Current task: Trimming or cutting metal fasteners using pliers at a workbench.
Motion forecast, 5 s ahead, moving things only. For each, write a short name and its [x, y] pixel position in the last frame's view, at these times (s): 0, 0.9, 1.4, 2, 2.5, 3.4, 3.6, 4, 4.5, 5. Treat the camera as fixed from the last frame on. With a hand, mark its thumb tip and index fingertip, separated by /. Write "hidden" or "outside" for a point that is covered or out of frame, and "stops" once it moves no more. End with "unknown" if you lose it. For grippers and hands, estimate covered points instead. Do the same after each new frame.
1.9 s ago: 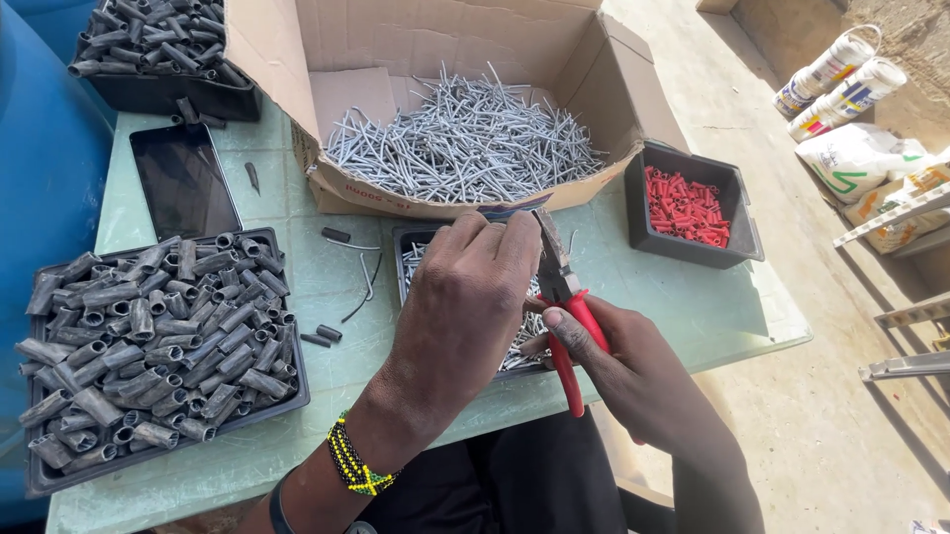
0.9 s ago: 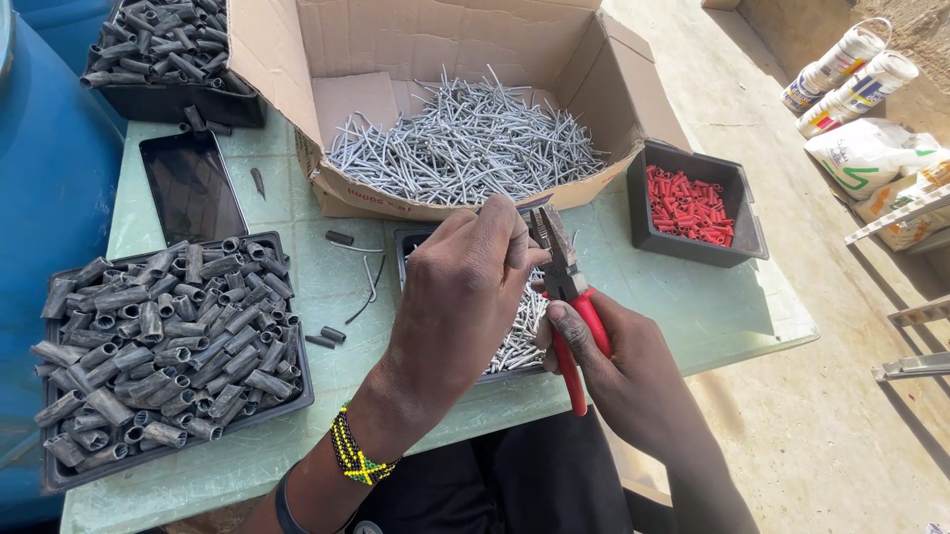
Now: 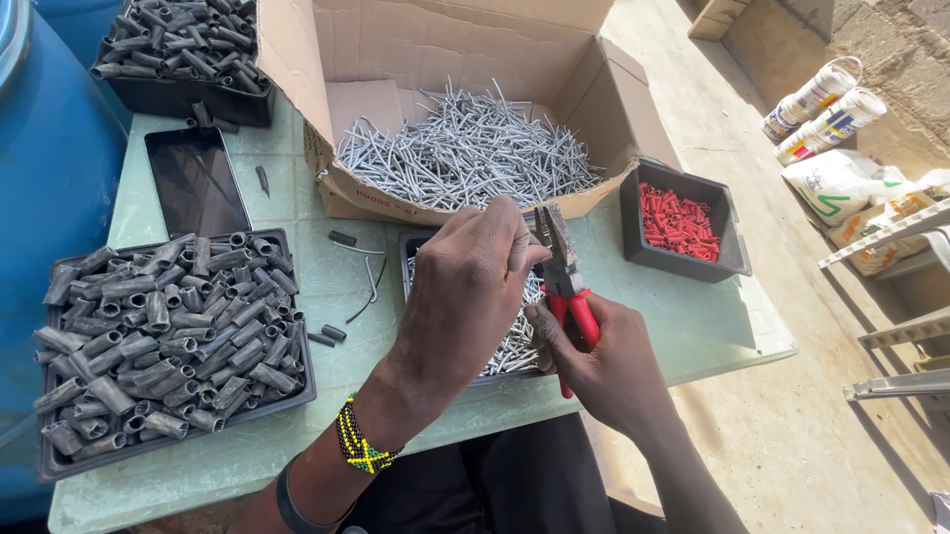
short gray metal wire: [533, 233] [531, 242] [529, 240] [534, 241] [537, 242] [533, 245] [533, 247] [530, 252] [530, 238] [529, 237]
left hand: [546, 250]/[508, 260] [537, 240]/[497, 247] [506, 235]/[504, 244] [503, 241]/[512, 240] [506, 236]/[511, 241] [494, 236]/[503, 244] [508, 228]/[502, 244] [504, 236]/[495, 250] stops
right hand: [530, 310]/[549, 350] [527, 298]/[549, 349] [526, 302]/[539, 338] [531, 301]/[525, 321] [526, 297]/[544, 349] [540, 304]/[518, 323] [540, 306]/[513, 295] [554, 314]/[546, 335] [554, 311]/[573, 353] [565, 324]/[539, 328]

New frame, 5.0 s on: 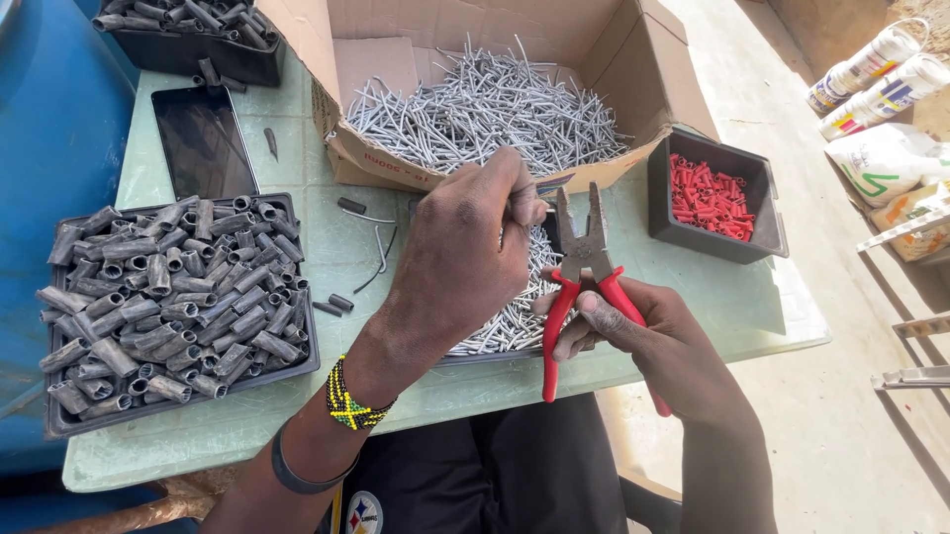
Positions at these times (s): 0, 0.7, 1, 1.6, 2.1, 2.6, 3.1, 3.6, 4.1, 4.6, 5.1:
red-handled pliers: [589, 285] [626, 288] [594, 278] [589, 271] [620, 285] [638, 268] [642, 271] [645, 282] [675, 296] [701, 276] [663, 312]
short gray metal wire: [548, 208] hidden hidden hidden hidden [582, 227] [549, 217] hidden hidden hidden hidden
left hand: [517, 201]/[512, 217] [526, 222]/[528, 217] [591, 248]/[541, 274] [591, 300]/[564, 349] [646, 324]/[593, 368] [589, 247]/[577, 221] [548, 219]/[537, 222] [628, 362]/[552, 357] [651, 304]/[612, 325] [650, 257]/[614, 264] [463, 113]/[498, 120]
right hand: [583, 303]/[555, 306] [637, 285]/[678, 349] [597, 286]/[613, 342] [591, 260]/[568, 337] [632, 267]/[632, 345] [621, 270]/[653, 330] [634, 278]/[663, 329] [665, 281]/[682, 354] [682, 280]/[627, 286] [691, 293]/[632, 253] [659, 326]/[595, 310]

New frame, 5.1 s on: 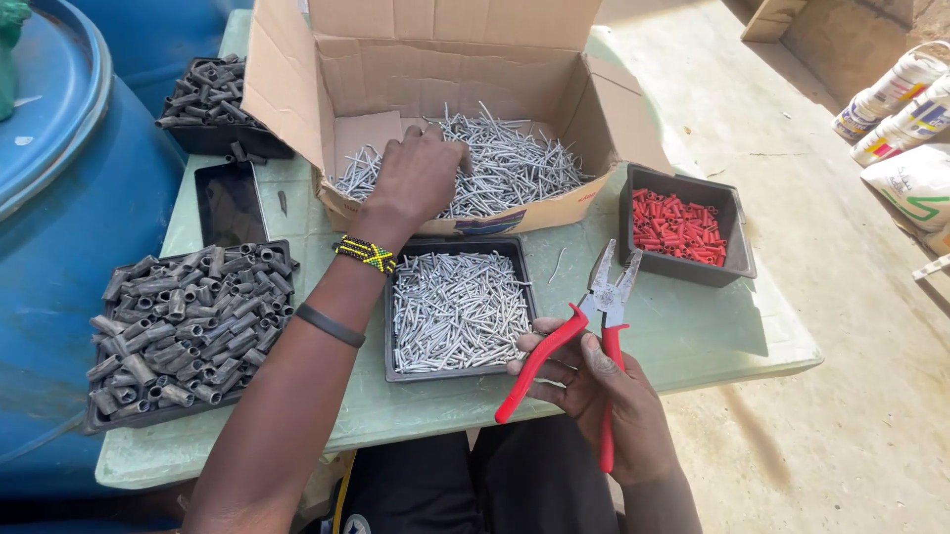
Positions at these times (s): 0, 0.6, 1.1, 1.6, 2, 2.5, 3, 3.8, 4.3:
red-handled pliers: [594, 326] [580, 332] [574, 335] [566, 340] [546, 343] [491, 362] [501, 352] [504, 349] [525, 371]
short gray metal wire: hidden hidden hidden [478, 104] [485, 181] [459, 235] [467, 280] [467, 302] [473, 289]
left hand: [433, 168]/[467, 171] [453, 167]/[456, 165] [459, 146]/[454, 151] [475, 105]/[473, 109] [482, 180]/[484, 142] [466, 246]/[466, 236] [489, 285]/[491, 285] [474, 299]/[478, 302] [477, 296]/[481, 302]
right hand: [588, 339]/[538, 328] [575, 344]/[526, 338] [568, 349]/[519, 340] [557, 353]/[508, 346] [545, 360]/[492, 351] [492, 380]/[452, 362] [503, 360]/[460, 364] [500, 349]/[466, 372] [521, 397]/[489, 382]

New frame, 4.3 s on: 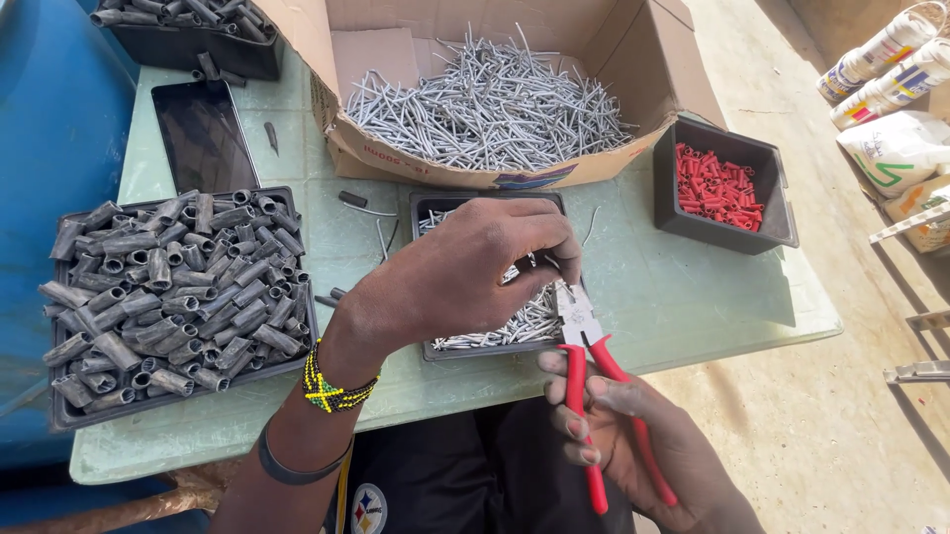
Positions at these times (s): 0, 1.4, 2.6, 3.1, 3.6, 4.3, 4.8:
red-handled pliers: [588, 353] [582, 346] [563, 344] [586, 340] [595, 337] [608, 330] [610, 330]
short gray metal wire: [549, 263] hidden [558, 255] hidden hidden hidden [599, 278]
left hand: [552, 270]/[562, 280] [549, 293]/[548, 300] [550, 261]/[531, 250] [553, 280]/[551, 283] [570, 325]/[564, 294] [555, 274]/[575, 277] [563, 280]/[581, 281]
right hand: [589, 383]/[541, 362] [559, 348]/[552, 393] [573, 352]/[493, 333] [587, 354]/[529, 324] [594, 348]/[541, 326] [602, 343]/[552, 319] [605, 333]/[556, 308]

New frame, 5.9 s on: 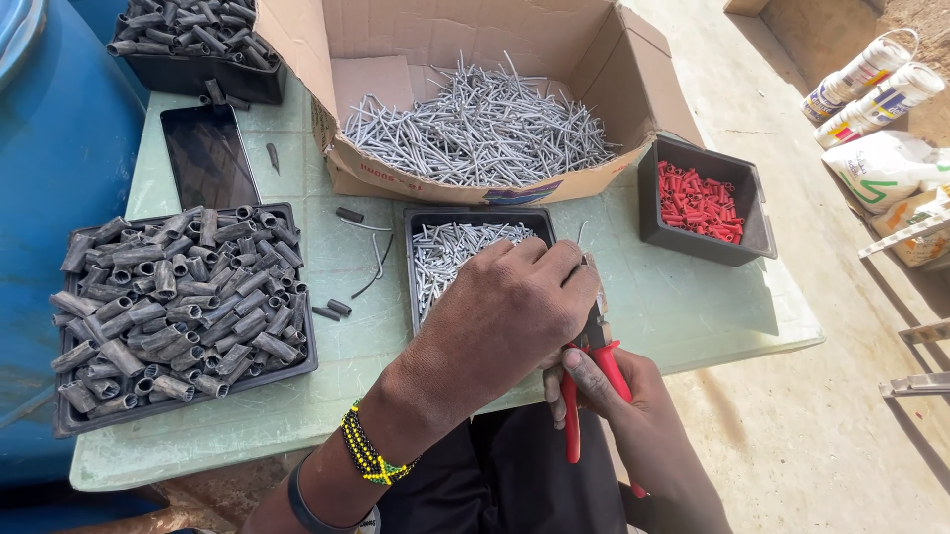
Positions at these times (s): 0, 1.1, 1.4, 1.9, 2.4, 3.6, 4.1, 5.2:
red-handled pliers: [591, 352] [608, 274] [595, 276] [585, 294] [568, 307] [541, 333] [555, 321] [559, 310]
short gray metal wire: hidden [604, 242] [589, 246] [560, 262] hidden hidden hidden hidden
left hand: [555, 278]/[563, 297] [693, 446]/[646, 422] [686, 436]/[630, 424] [550, 208]/[531, 242] [488, 185]/[478, 230] [541, 226]/[534, 246] [557, 258]/[516, 261] [564, 232]/[519, 250]
right hand: [565, 347]/[554, 406] [598, 257]/[571, 307] [577, 259]/[565, 303] [565, 308]/[551, 320] [574, 339]/[512, 331] [535, 353]/[509, 376] [545, 348]/[518, 345] [537, 332]/[520, 353]

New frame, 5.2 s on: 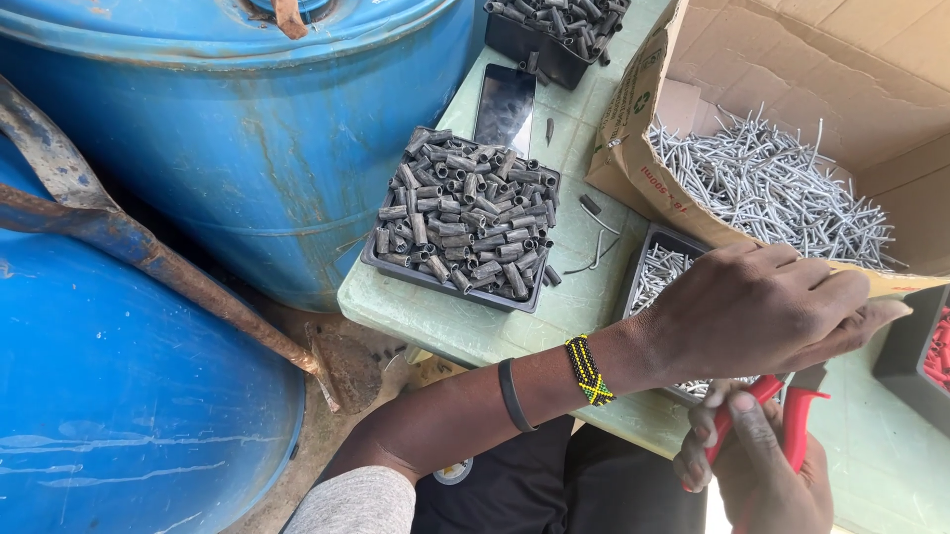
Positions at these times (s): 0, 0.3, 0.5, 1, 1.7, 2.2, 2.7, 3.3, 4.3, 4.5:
red-handled pliers: [782, 390] [783, 392] [782, 389] [812, 387] [897, 485] outside outside [877, 523] [850, 515] [852, 517]
left hand: [891, 319]/[808, 312] [886, 328]/[805, 322] [841, 313]/[877, 309] [859, 293]/[795, 314] [878, 274]/[819, 281] [801, 101]/[813, 103] [728, 168]/[748, 173] [712, 173]/[718, 179] [774, 173]/[769, 163] [790, 163]/[771, 154]
right hand: [743, 397]/[708, 406] [761, 401]/[713, 392] [769, 397]/[680, 391] [805, 405]/[733, 363] [911, 506]/[825, 422] outside/[844, 464] outside/[841, 467] outside/[807, 457] outside/[782, 454] outside/[783, 456]

